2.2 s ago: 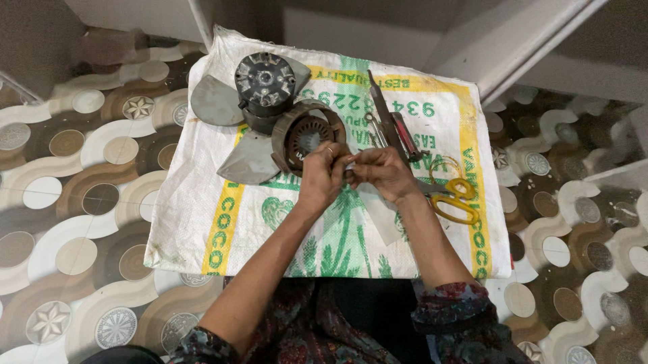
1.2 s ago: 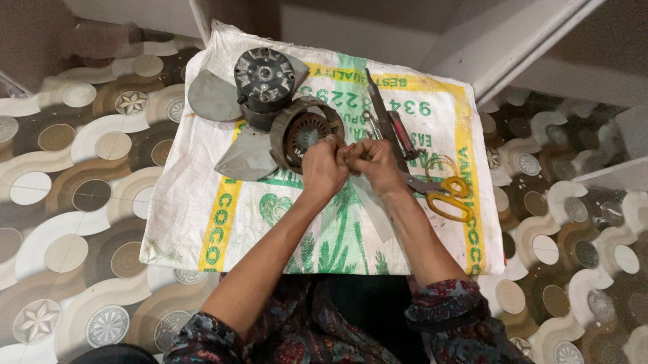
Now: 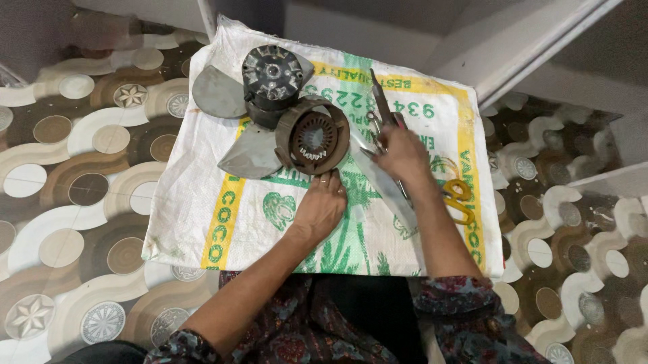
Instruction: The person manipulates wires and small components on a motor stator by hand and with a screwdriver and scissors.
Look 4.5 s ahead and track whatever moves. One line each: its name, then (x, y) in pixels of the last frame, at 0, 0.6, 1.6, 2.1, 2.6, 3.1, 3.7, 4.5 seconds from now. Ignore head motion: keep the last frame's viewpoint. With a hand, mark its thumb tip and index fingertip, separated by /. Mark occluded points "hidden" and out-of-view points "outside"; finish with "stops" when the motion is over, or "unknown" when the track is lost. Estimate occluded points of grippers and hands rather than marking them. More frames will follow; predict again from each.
yellow-handled scissors: (437, 192) (439, 186) (431, 179) (433, 180) (434, 180) (434, 180) stops
left hand: (338, 197)/(337, 183) (339, 200)/(341, 184) (339, 202)/(347, 176) (340, 203)/(344, 184) (341, 201)/(344, 179) (341, 202)/(348, 176) (342, 201)/(345, 183) (343, 205)/(340, 195)
right hand: (378, 158)/(385, 147) (386, 179)/(369, 163) (375, 174)/(364, 170) (374, 171)/(367, 172) (372, 171)/(370, 171) (366, 171)/(371, 174) (371, 171)/(370, 173) (370, 175)/(365, 175)

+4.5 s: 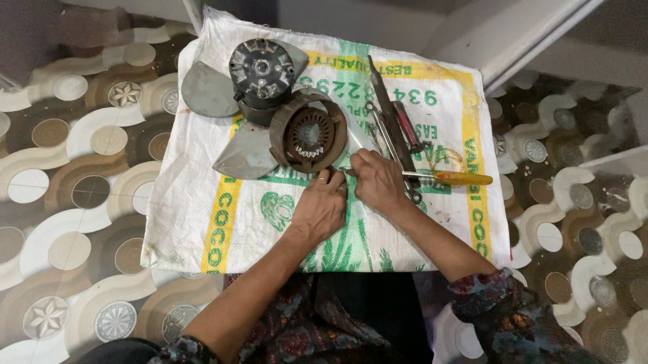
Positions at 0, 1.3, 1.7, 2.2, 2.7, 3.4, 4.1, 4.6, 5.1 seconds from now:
left hand: (340, 203)/(336, 193) (341, 204)/(336, 187) (342, 201)/(336, 186) (342, 200)/(336, 177) (345, 201)/(340, 172) (352, 205)/(339, 176) (352, 207)/(341, 172) (353, 204)/(342, 171) (355, 203)/(340, 170)

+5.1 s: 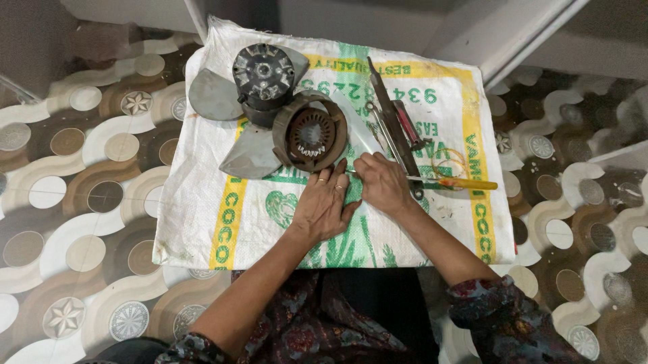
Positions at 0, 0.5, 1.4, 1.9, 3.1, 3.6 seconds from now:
left hand: (358, 202)/(342, 171) (355, 201)/(340, 168) (324, 166)/(330, 158) (321, 174)/(324, 161) (340, 135)/(340, 131) (343, 140)/(339, 142)
right hand: (368, 173)/(363, 175) (361, 166)/(367, 173) (349, 170)/(352, 164) (334, 174)/(336, 169) (350, 136)/(347, 132) (349, 153)/(347, 140)

